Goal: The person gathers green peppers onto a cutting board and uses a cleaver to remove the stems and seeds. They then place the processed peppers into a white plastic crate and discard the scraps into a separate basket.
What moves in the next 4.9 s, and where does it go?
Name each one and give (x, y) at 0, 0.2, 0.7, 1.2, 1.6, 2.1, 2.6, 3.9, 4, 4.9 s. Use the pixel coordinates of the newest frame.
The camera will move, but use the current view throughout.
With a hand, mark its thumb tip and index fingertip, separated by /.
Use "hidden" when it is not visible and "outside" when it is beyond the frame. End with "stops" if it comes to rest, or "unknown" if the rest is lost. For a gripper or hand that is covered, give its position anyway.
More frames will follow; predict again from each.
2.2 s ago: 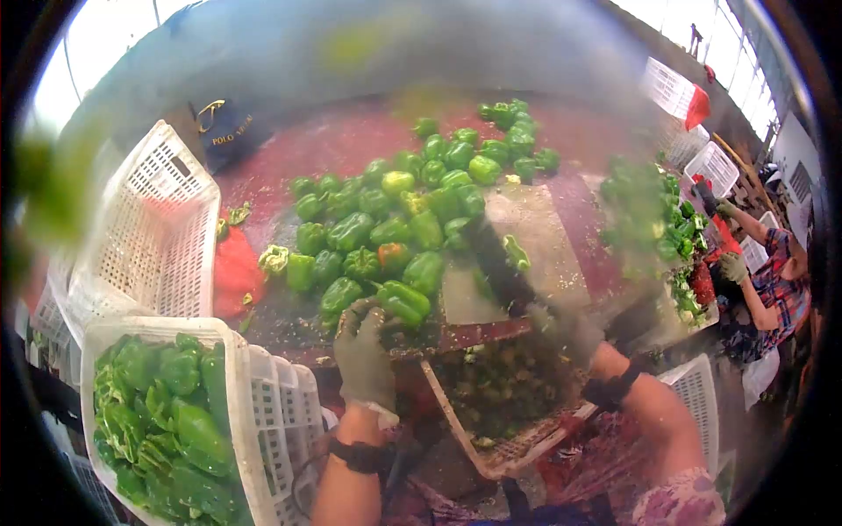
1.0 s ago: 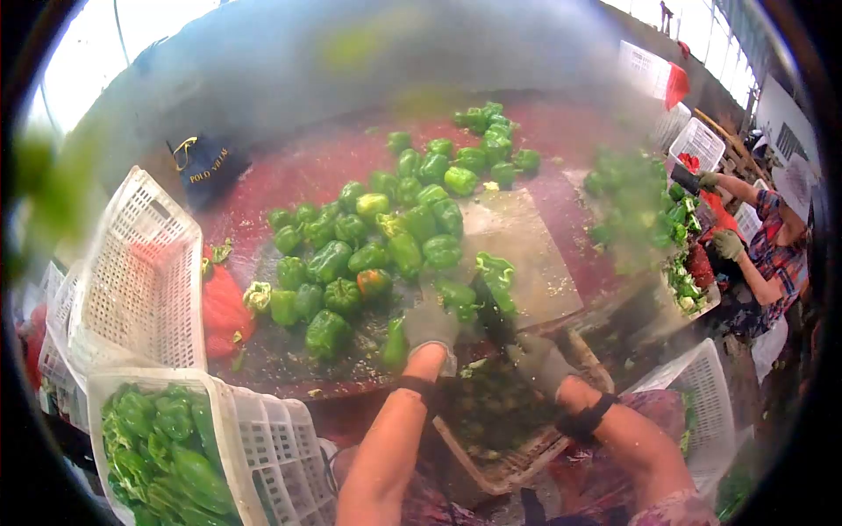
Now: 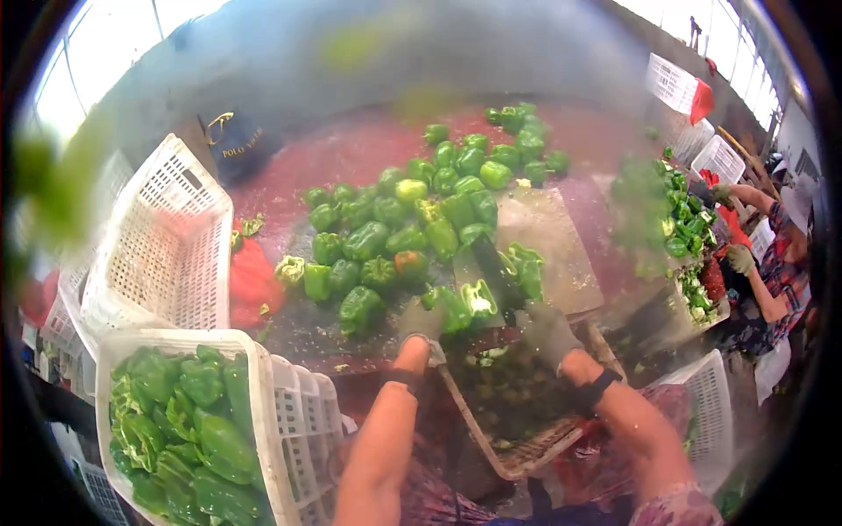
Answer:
cleaver with wooden handle: (497, 279) (474, 267) (457, 308) (505, 254) (459, 310) (463, 304) (436, 273) (424, 311) (414, 297) (410, 338)
long green pepper: (450, 309) (448, 311) (437, 316) (476, 279) (493, 277) stops
green pepper with orange patch: (410, 267) (410, 267) (410, 267) (410, 267) (421, 283) (436, 306) (418, 304) (417, 319) stops
dark green pepper: (360, 310) (360, 310) (360, 310) (360, 310) (360, 310) (360, 310) (360, 310) (385, 310) stops
left hand: (445, 301)/(422, 299) (427, 306)/(420, 310) (440, 314)/(427, 318) (422, 276)/(413, 266) (423, 275)/(413, 241) (433, 327)/(429, 279) (409, 309)/(401, 298) (376, 311)/(369, 320) (376, 312)/(369, 322) (398, 323)/(361, 297)
right hand: (519, 315)/(525, 316) (501, 314)/(507, 313) (476, 336)/(484, 341) (514, 297)/(518, 297) (481, 348)/(486, 352) (482, 334)/(483, 330) (469, 319)/(470, 307) (450, 357)/(459, 357) (440, 345)/(451, 345) (431, 361)/(432, 357)

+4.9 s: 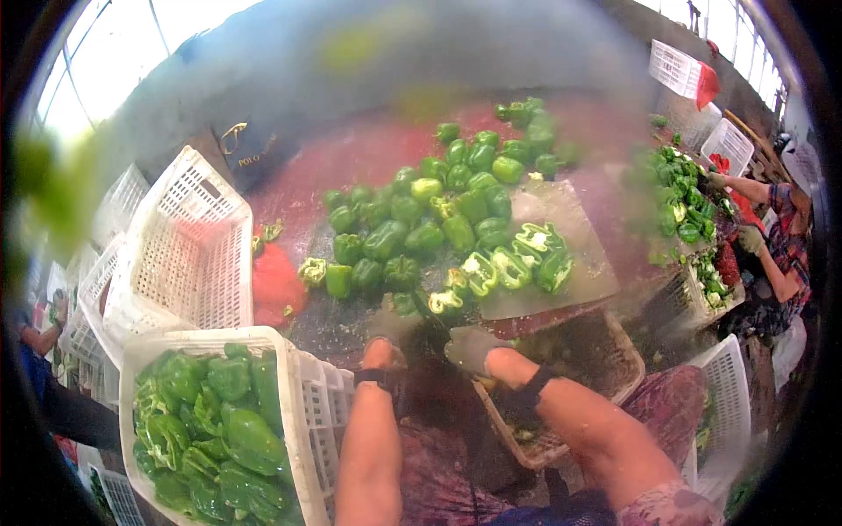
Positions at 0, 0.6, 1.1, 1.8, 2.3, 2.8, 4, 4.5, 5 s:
cleaver with wooden handle: (432, 331) (601, 264) (594, 268) stops
dark green pepper: (404, 305) (383, 282) (497, 284) (490, 358) (490, 379) (510, 383) (491, 363) (493, 350) (469, 344)
left hand: (419, 318)/(382, 295) (379, 286)/(387, 281) (490, 303)/(492, 286) (466, 344)/(500, 327) (478, 348)/(489, 332) (517, 362)/(523, 348) (477, 342)/(475, 331) (500, 354)/(493, 333) (470, 344)/(461, 329)
right hand: (452, 353)/(453, 349) (601, 278)/(600, 278) (532, 314)/(534, 277) (503, 399)/(492, 364) (494, 395)/(484, 361) (513, 413)/(503, 386) (526, 371)/(537, 355) (504, 408)/(502, 379) (530, 383)/(547, 378)

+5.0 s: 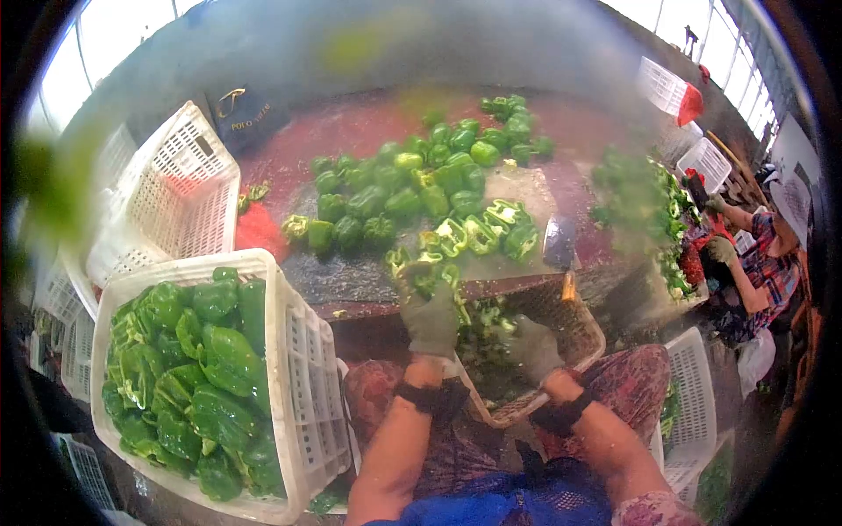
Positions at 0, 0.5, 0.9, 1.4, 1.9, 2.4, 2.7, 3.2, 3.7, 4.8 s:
long green pepper: (480, 235) (480, 235) (480, 235) (480, 235) (480, 235) (480, 235) (481, 235) (448, 287) (453, 296) (438, 292)
dark green pepper: (441, 287) (461, 285) (481, 277) (464, 294) (178, 364) (170, 391) stops
left hand: (442, 282)/(435, 267) (442, 277)/(447, 249) (459, 282)/(455, 242) (421, 269)/(458, 256) (394, 280)/(413, 261) (391, 281)/(399, 268) (406, 273)/(416, 263) (418, 270)/(454, 265) (437, 277)/(449, 266) (448, 265)/(457, 258)
right hand: (496, 331)/(512, 330) (468, 302)/(470, 268) (501, 286)/(488, 251) (478, 291)/(463, 269) (235, 329)/(200, 290) (485, 254)/(482, 239) (480, 253)/(482, 247) (476, 321)/(457, 286) (459, 289)/(448, 288) (436, 305)/(430, 277)

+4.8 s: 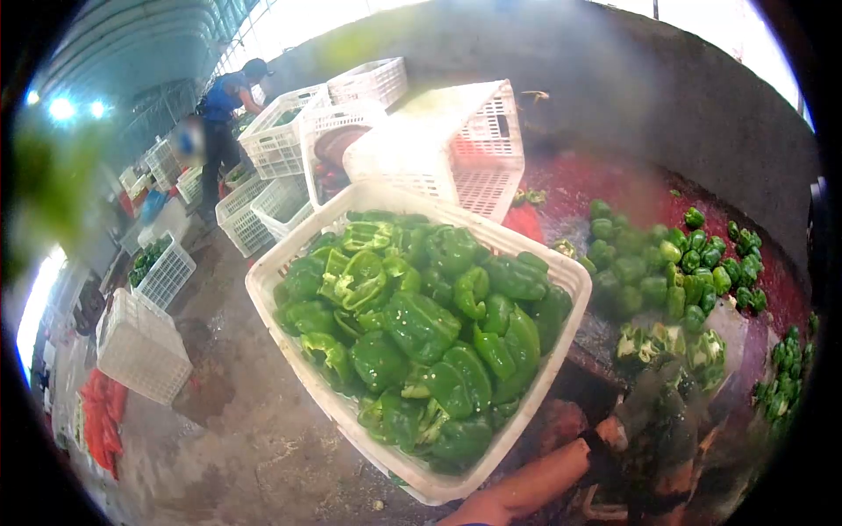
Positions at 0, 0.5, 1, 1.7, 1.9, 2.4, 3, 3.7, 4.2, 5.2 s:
long green pepper: (671, 384) (678, 378) (671, 396) (668, 380) (683, 397) (658, 369) (315, 295) stops
left hand: (677, 366)/(682, 364) (680, 377)/(687, 363) (678, 373)/(685, 369) (679, 382)/(681, 365) (695, 401)/(699, 372) (669, 353)/(685, 342) (645, 326)/(650, 296) (690, 420)/(689, 415) (697, 425)/(697, 414) (690, 471)/(705, 438)
right hand: (670, 393)/(671, 369) (679, 400)/(675, 384) (666, 403)/(666, 392) (695, 408)/(695, 403) (711, 413)/(703, 407) (704, 423)/(698, 421) (685, 440)/(686, 433) (678, 444)/(684, 427) (699, 442)/(705, 423) (702, 445)/(714, 420)

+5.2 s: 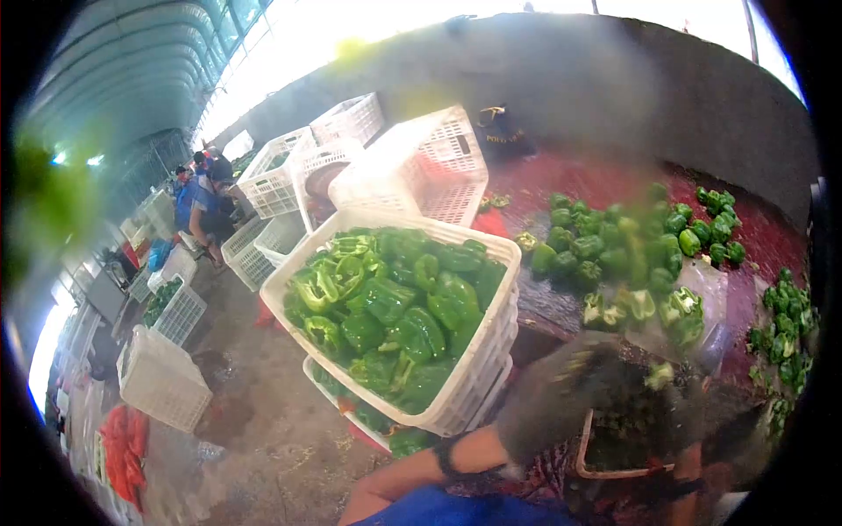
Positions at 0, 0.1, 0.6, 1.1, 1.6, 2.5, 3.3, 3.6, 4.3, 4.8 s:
green pepper half: (685, 330) (685, 330) (685, 330) (685, 330) (685, 330) (685, 330) (684, 337) (683, 340) (664, 354) (657, 345)
left hand: (610, 375)/(613, 342) (521, 355)/(517, 326) (360, 249)/(348, 220) (359, 153)/(360, 119) (259, 206)/(260, 194) (324, 285)/(318, 277) unknown
right hand: (670, 382)/(681, 358) (661, 399)/(676, 376) (609, 403)/(617, 382) (511, 350)/(514, 339) (422, 515)/(389, 481) (587, 399)/(590, 387) unknown

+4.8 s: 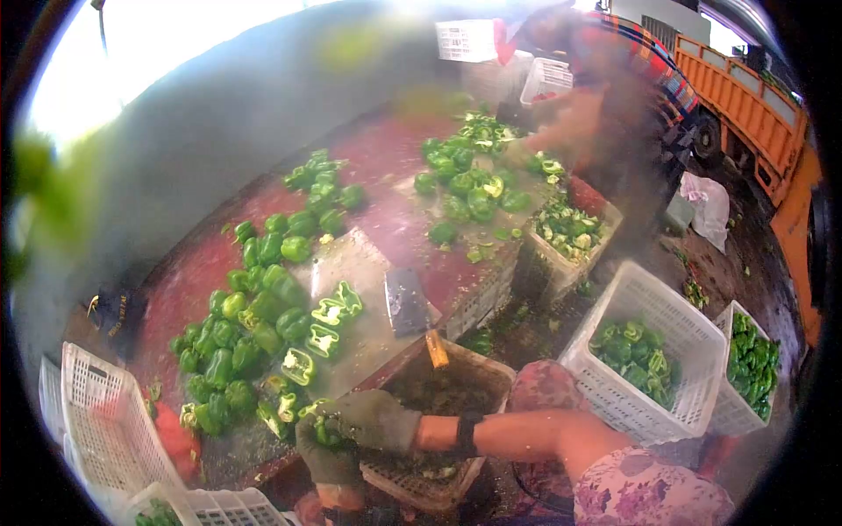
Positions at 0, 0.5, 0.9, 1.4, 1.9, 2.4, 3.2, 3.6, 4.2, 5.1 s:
green pepper half: (322, 425) (328, 425) (314, 418) (344, 442) (357, 450) (354, 447) (313, 443) (326, 413) (311, 414) hidden
left hand: (306, 419)/(319, 408) (314, 414)/(324, 405) (311, 410)/(320, 398) (336, 422)/(341, 411) (355, 432)/(358, 421) (355, 430)/(356, 418) (288, 436)/(299, 413) (341, 423)/(323, 404) (320, 426)/(319, 412) (307, 469)/(326, 448)
right hand: (332, 424)/(323, 411) (333, 411)/(333, 406) (333, 414)/(323, 403) (363, 451)/(346, 434) (381, 477)/(378, 455) (380, 475)/(373, 456) (351, 425)/(347, 421) (353, 420)/(343, 387) (336, 413)/(321, 384) unknown

